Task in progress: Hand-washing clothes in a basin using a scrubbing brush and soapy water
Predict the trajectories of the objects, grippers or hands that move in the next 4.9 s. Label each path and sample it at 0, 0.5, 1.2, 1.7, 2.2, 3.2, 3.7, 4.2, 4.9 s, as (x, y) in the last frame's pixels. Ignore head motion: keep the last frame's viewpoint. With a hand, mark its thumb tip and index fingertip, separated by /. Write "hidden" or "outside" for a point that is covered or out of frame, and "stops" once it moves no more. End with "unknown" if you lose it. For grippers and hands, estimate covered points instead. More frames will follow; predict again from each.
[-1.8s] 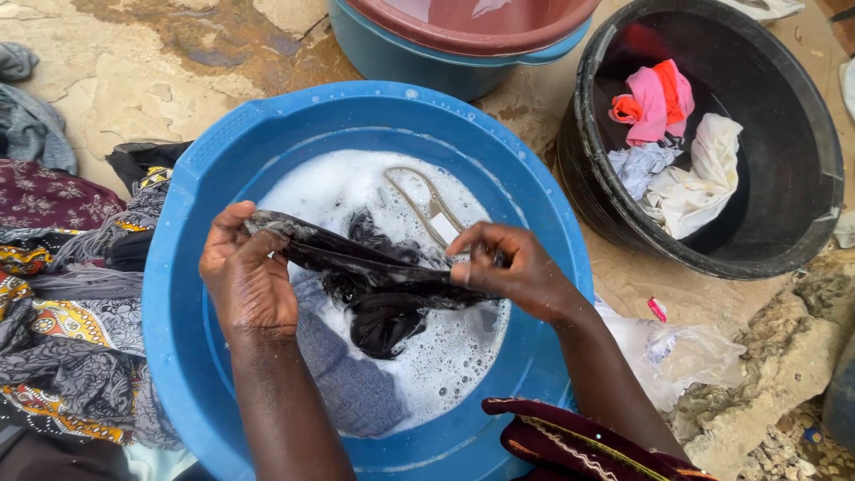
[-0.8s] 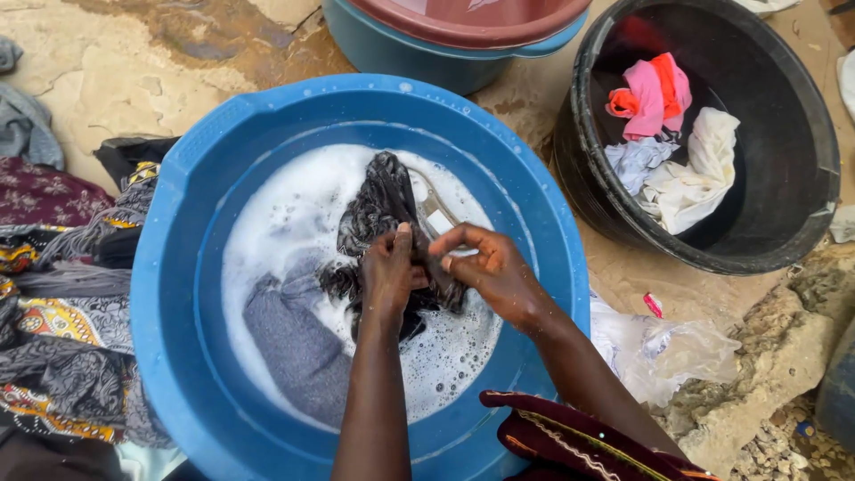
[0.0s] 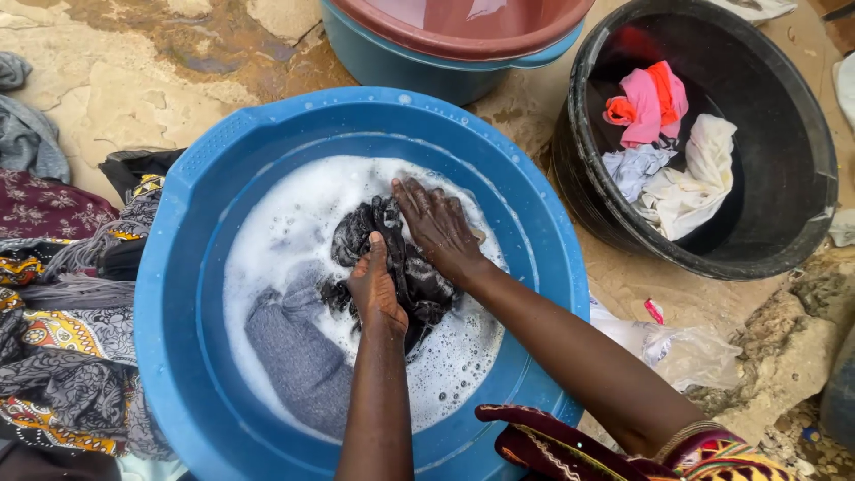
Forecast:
black wet garment: (405, 267) (405, 274) (401, 275) (414, 276) (372, 264) (422, 352) (435, 332) (435, 308) (416, 308)
beige scrubbing brush: (461, 230) (444, 240) (397, 350) (436, 333) (453, 263) (470, 276) (437, 224) (453, 204) (438, 263)
left hand: (376, 242)/(385, 254) (355, 251)/(381, 258) (344, 271)/(333, 250) (380, 241)/(381, 235) (400, 246)/(411, 260) (392, 272)/(406, 255) (388, 244)/(402, 240) (387, 247)/(405, 230) (338, 250)/(367, 242)
right hand: (425, 233)/(407, 187) (425, 261)/(448, 203) (391, 365)/(356, 304) (401, 341)/(372, 284) (421, 265)/(417, 216) (429, 302)/(419, 234) (406, 245)/(400, 180) (424, 194)/(430, 135) (415, 283)/(410, 216)

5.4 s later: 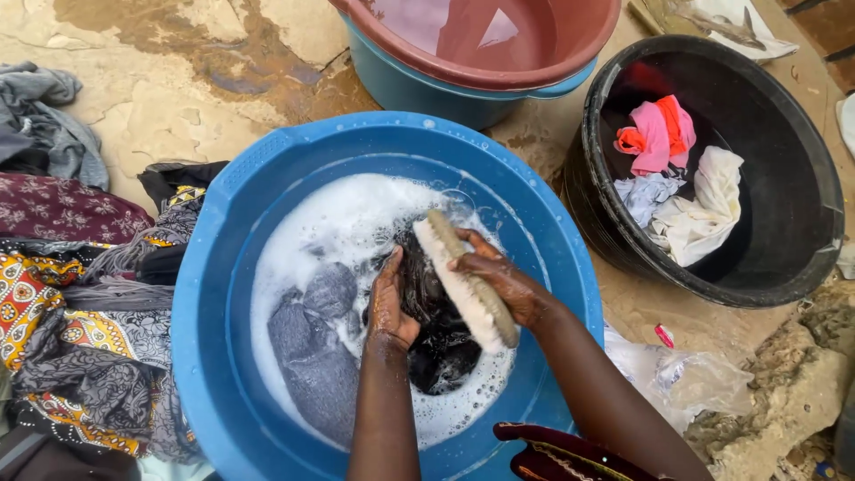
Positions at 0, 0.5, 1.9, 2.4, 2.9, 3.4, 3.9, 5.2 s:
black wet garment: (430, 314) (441, 293) (425, 286) (424, 299) (434, 293) (436, 295) stops
beige scrubbing brush: (468, 281) (491, 254) (479, 253) (460, 277) (482, 262) (480, 264) (473, 279) (477, 282)
left hand: (398, 258)/(409, 248) (443, 275)/(404, 255) (377, 254)/(383, 251) (399, 244)/(408, 243) (399, 247)/(408, 247) (412, 254)/(411, 246) (409, 258)/(407, 252) (423, 245)/(423, 244)
right hand: (455, 262)/(456, 233) (490, 235)/(502, 207) (464, 239)/(491, 202) (451, 257)/(447, 226) (472, 241)/(466, 221) (477, 241)/(462, 221) (466, 258)/(462, 240) (473, 260)/(460, 238)

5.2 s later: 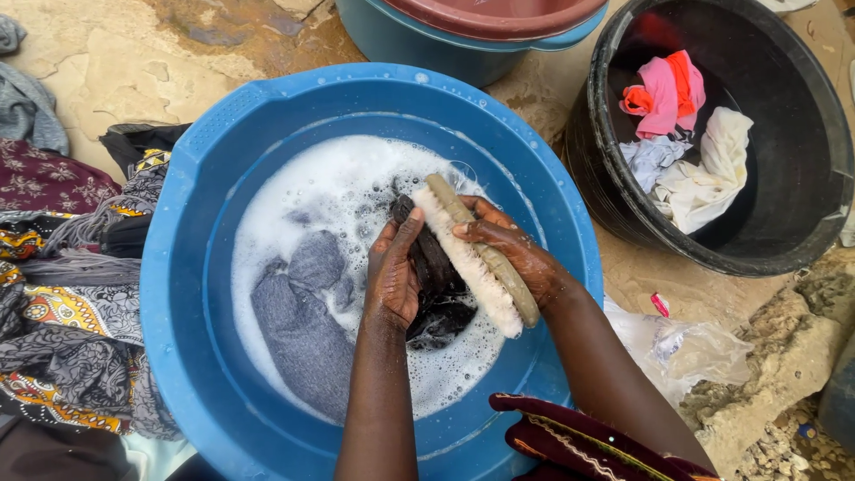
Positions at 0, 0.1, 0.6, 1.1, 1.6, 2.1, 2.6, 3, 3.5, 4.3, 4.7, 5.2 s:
black wet garment: (433, 274) (435, 274) (437, 265) (439, 266) (430, 270) (424, 273) (400, 239) (440, 340) (448, 233) (435, 292) (418, 280) (416, 253)
beige scrubbing brush: (476, 254) (483, 245) (494, 232) (492, 231) (475, 250) (470, 259) (437, 295) (402, 254) (415, 271) (452, 203) (466, 259) (395, 341)
left hand: (418, 214)/(418, 212) (424, 224)/(417, 220) (414, 241)/(409, 235) (426, 232)/(412, 225) (394, 221)/(403, 204) (398, 229)/(412, 231) (364, 229)/(380, 228) (383, 237)/(403, 225) (389, 277)/(379, 226) (420, 220)/(443, 214) (379, 224)/(381, 236) (341, 236)/(346, 234)
right hand: (472, 230)/(458, 206) (476, 221)/(466, 197) (483, 212)/(479, 172) (483, 213)/(490, 173) (462, 227)/(454, 202) (459, 252)/(440, 198) (409, 310)/(415, 227) (381, 230)/(368, 173) (387, 288)/(372, 226) (416, 172)/(422, 104) (422, 240)/(443, 202) (373, 330)/(360, 266)

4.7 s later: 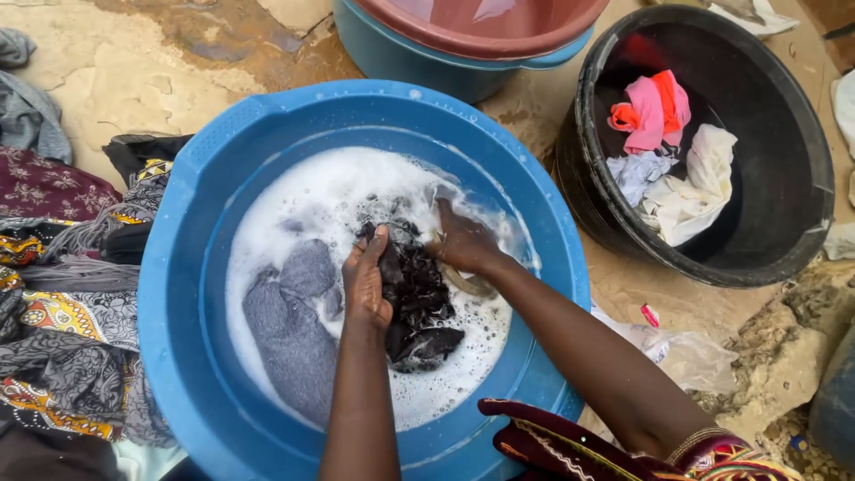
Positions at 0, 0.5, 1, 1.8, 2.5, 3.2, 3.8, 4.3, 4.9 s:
black wet garment: (414, 287) (412, 262) (423, 265) (421, 348) (410, 291) (429, 337) (414, 352) (424, 321) (404, 286)
beige scrubbing brush: (461, 267) (391, 343) (417, 347) (400, 264) (464, 261) (403, 225) (402, 271) (413, 220) (454, 252)
left hand: (377, 232)/(378, 245) (340, 244)/(344, 243) (386, 240)/(391, 242) (398, 247)/(410, 227) (354, 244)/(367, 250) (395, 251)/(408, 240) (384, 245)/(405, 236) (379, 225)/(405, 226) (335, 234)/(364, 236)
right hand: (419, 249)/(439, 213) (370, 331)/(358, 270) (398, 340)/(383, 280) (382, 261)/(378, 204) (432, 247)/(434, 194) (390, 230)/(389, 170) (383, 263)/(373, 203) (383, 197)/(398, 125) (419, 251)/(431, 199)

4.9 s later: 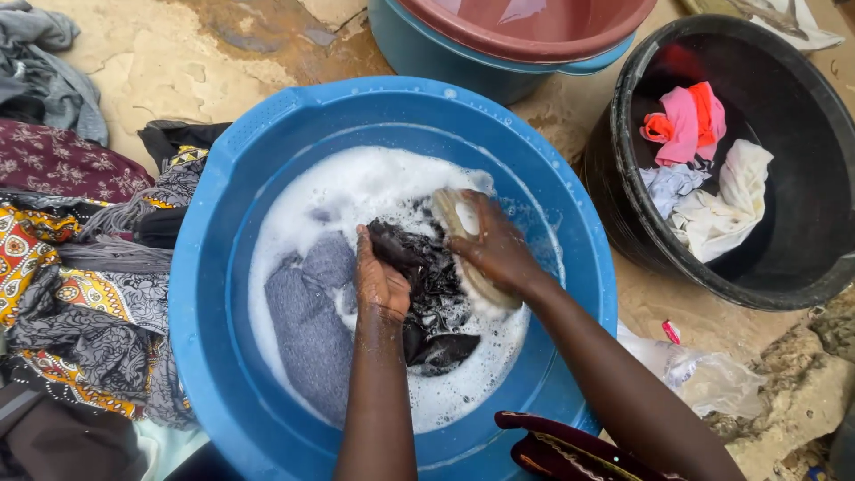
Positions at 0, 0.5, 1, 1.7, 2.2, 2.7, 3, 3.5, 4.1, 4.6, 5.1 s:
black wet garment: (421, 283) (441, 311) (451, 355) (449, 360) (440, 259) (434, 268) (449, 274) (421, 235) (396, 234) (412, 208) (421, 236)
beige scrubbing brush: (474, 251) (445, 245) (437, 268) (441, 276) (438, 338) (523, 206) (517, 239) (509, 292) stops
left hand: (356, 227)/(383, 231) (418, 238)/(436, 244) (422, 245)/(436, 255) (419, 270)/(427, 229) (402, 284)/(407, 236) (391, 206)/(405, 225) (417, 202)/(429, 221) (437, 165)/(437, 176) (315, 173)/(345, 174) (339, 189)/(289, 154) (369, 204)/(381, 209)
right hand: (440, 249)/(454, 197) (417, 232)/(430, 175) (418, 261)/(424, 198) (417, 264)/(413, 198) (421, 345)/(413, 272) (498, 212)/(520, 157) (471, 240)/(462, 218) (461, 260)/(467, 242) (493, 247)/(481, 227) (588, 175)/(600, 161) (514, 198)/(530, 225)

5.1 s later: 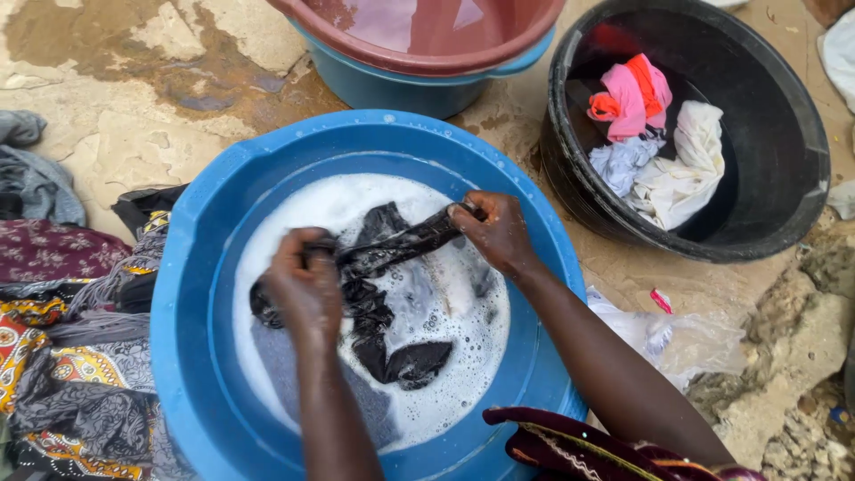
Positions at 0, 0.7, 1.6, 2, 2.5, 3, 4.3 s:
black wet garment: (367, 261) (375, 274) (359, 273) (339, 276) (341, 273) (357, 271) (421, 245)
left hand: (312, 240)/(323, 242) (418, 291)/(402, 280) (412, 263)/(417, 272) (423, 242)/(410, 248) (374, 244)/(387, 257) (392, 261)/(412, 278) (397, 321)/(370, 304)
right hand: (452, 209)/(471, 231) (462, 195)/(473, 231) (426, 234)/(435, 228) (416, 253)/(429, 244) (428, 233)/(424, 235) (444, 218)/(438, 226) (514, 91)/(504, 84)

